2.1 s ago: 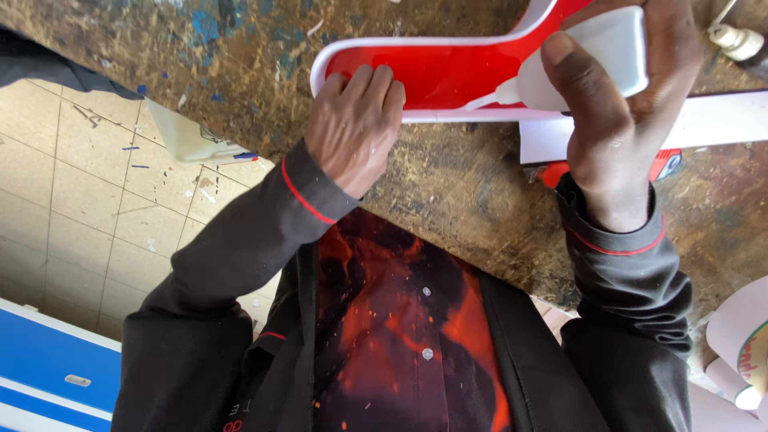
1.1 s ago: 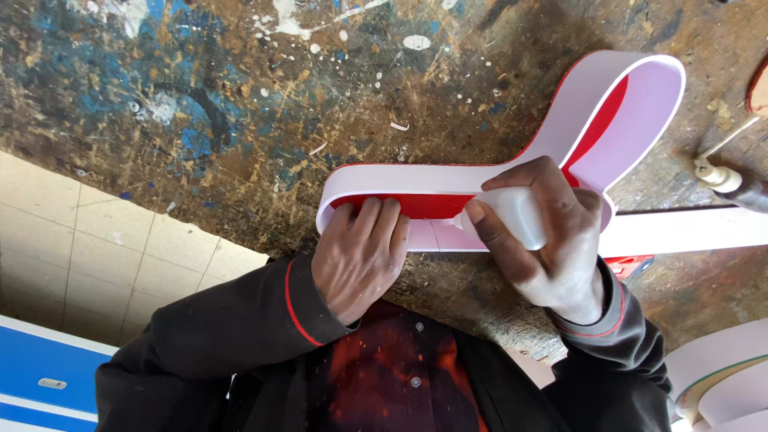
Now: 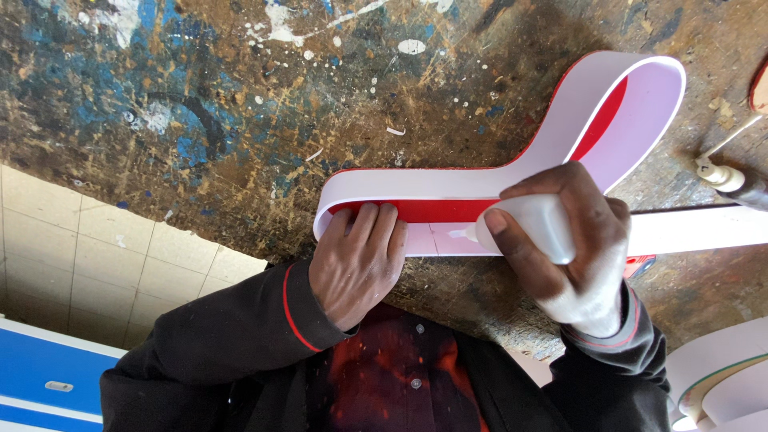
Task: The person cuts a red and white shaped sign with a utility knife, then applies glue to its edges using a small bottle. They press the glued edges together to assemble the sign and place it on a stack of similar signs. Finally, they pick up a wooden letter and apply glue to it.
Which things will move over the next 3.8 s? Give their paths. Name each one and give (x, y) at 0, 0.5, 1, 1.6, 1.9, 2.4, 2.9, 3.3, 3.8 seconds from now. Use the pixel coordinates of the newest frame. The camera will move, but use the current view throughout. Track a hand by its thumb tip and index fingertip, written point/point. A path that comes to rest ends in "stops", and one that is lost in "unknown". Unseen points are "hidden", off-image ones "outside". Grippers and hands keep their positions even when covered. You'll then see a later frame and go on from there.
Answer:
red and white letter-shaped sign: (492, 198) (498, 200) (503, 202) (505, 205) (506, 205) (494, 196) (528, 180) (529, 181) (501, 204)
white plastic glue bottle: (528, 228) (529, 240) (543, 246) (556, 260) (558, 263) (511, 240) (483, 228) (480, 229) (726, 203)
left hand: (392, 236)/(392, 235) (389, 228)/(389, 235) (390, 227)/(389, 233) (387, 228)/(388, 240) (384, 225)/(386, 239) (386, 232)/(389, 229) (385, 227)/(387, 232) (381, 227)/(383, 245) (373, 214)/(381, 239)
right hand: (491, 216)/(511, 207) (496, 230)/(519, 211) (507, 235)/(525, 214) (523, 249)/(548, 229) (524, 252)/(549, 232) (477, 227)/(497, 211) (453, 227)/(456, 214) (464, 227)/(458, 214) (676, 193)/outside

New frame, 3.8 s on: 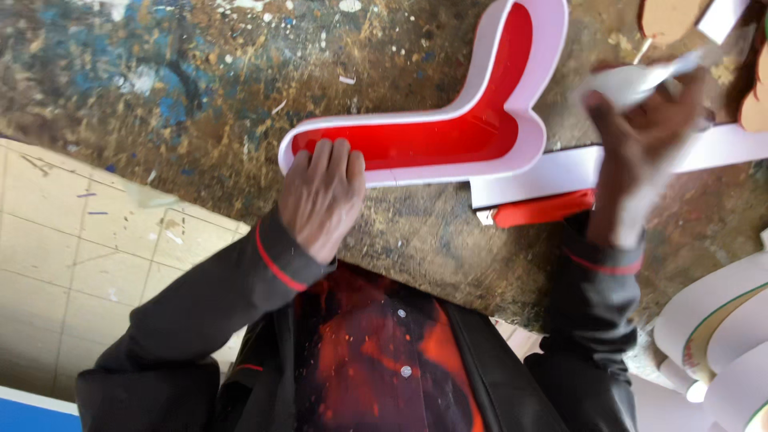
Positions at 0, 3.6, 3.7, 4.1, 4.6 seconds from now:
red and white letter-shaped sign: (450, 138) (424, 140) (419, 135) (434, 137) (396, 142)
white plastic glue bottle: (626, 86) hidden hidden (562, 96) (562, 96)
dark spray bottle with cream nozzle: hidden hidden hidden (688, 214) (387, 166)
left hand: (339, 162)/(347, 183) (319, 153)/(298, 163) (322, 155)/(296, 164) (313, 166)/(298, 161) (313, 168)/(302, 157)

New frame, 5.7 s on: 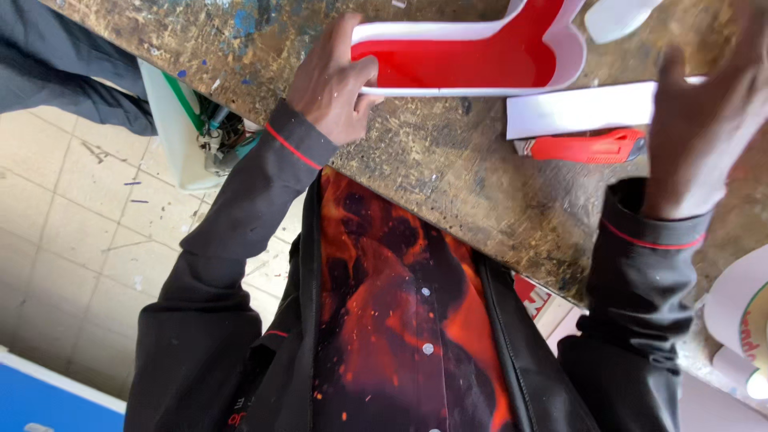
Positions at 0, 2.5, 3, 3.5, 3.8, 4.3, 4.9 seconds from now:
red and white letter-shaped sign: (492, 60) hidden (470, 82) (483, 73) (488, 54) (495, 38) (490, 34)
white plastic glue bottle: (618, 17) hidden hidden hidden (497, 52) (452, 64) (434, 48)

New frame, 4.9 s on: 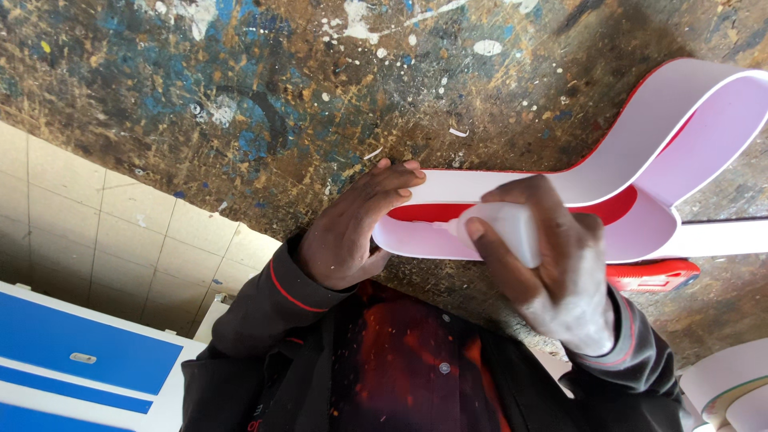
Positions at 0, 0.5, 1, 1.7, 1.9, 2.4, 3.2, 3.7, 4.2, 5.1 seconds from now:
red and white letter-shaped sign: (576, 202) (576, 199) (586, 182) (576, 190) (574, 196) (561, 214) (551, 210) (546, 207) (568, 239) (573, 246)
white plastic glue bottle: (502, 233) (479, 223) (519, 219) (499, 224) (486, 227) (612, 248) outside stops
dark spray bottle with cream nozzle: hidden hidden hidden hidden hidden hidden outside outside (524, 269) (487, 281)
left hand: (391, 222)/(411, 201) (390, 220)/(411, 199) (390, 222)/(412, 201) (393, 222)/(408, 199) (395, 222)/(408, 197) (400, 223)/(405, 193) (413, 235)/(391, 186) (408, 224)/(393, 188) (402, 229)/(406, 233) (402, 230)/(410, 237)
right hand: (478, 221)/(492, 212) (452, 218)/(464, 205) (486, 214)/(503, 205) (467, 223)/(483, 209) (456, 227)/(468, 209) (601, 260)/(616, 245) outside outside (487, 296)/(523, 306) (431, 309)/(485, 309)

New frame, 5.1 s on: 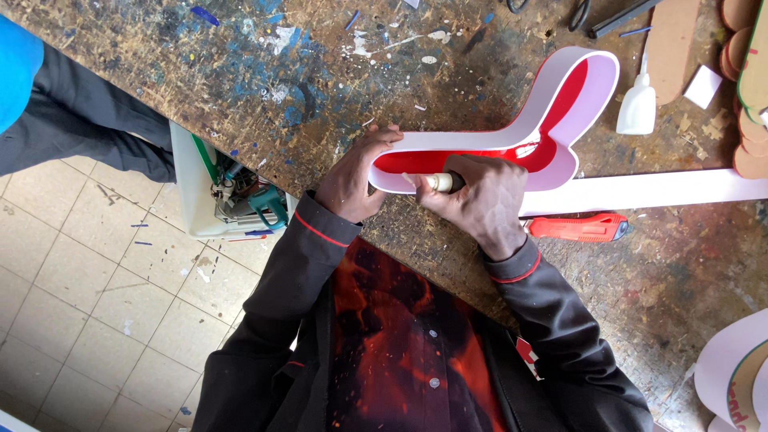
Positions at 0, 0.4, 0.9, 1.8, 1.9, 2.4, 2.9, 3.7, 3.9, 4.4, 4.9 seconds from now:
red and white letter-shaped sign: (504, 146) (504, 145) (510, 154) (576, 109) (587, 115) (601, 137) (590, 121) (496, 125) (496, 124) (497, 121) (499, 115)
dark spray bottle with cream nozzle: (454, 182) (477, 184) (666, 175) (640, 152) stops
left hand: (392, 172)/(396, 146) (392, 172)/(395, 144) (393, 173)/(394, 146) (458, 182)/(437, 144) (468, 185)/(447, 146) (496, 217)/(467, 156) (490, 219)/(461, 160) (439, 172)/(431, 160) (446, 165)/(445, 162) (448, 160)/(451, 159) (450, 163)/(452, 157)
right hand: (412, 169)/(453, 187) (433, 190)/(468, 182) (721, 150)/(667, 157) (541, 191)/(547, 159) (525, 200)/(541, 155) (525, 201)/(545, 155) (527, 195)/(534, 157) (476, 164)/(487, 153) (474, 161)/(479, 157) stops

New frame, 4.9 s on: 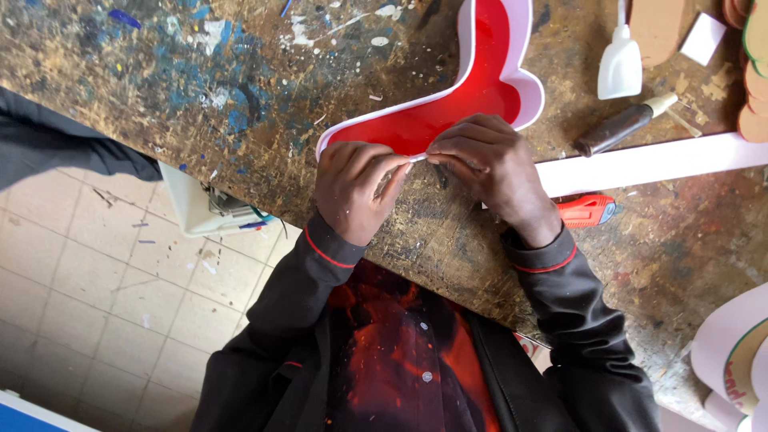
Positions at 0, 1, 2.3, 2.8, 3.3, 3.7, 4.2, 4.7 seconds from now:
red and white letter-shaped sign: (454, 106) (457, 105) (449, 123) (450, 123) (451, 121) (448, 124) (454, 117) (453, 119)
white plastic glue bottle: (620, 67) (620, 67) (499, 160) (499, 161) (499, 164) (553, 143) (609, 69) (609, 69)
dark spray bottle with cream nozzle: (619, 126) (619, 126) (619, 126) (619, 126) (619, 126) (619, 126) (619, 126) (628, 148)
right hand: (429, 156)/(429, 154) (442, 145)/(438, 146) (478, 157)/(499, 153) (479, 158)/(499, 153) (478, 159)/(500, 153) (558, 130)/(557, 121) (658, 61)/(687, 72) (632, 153)/(594, 160)

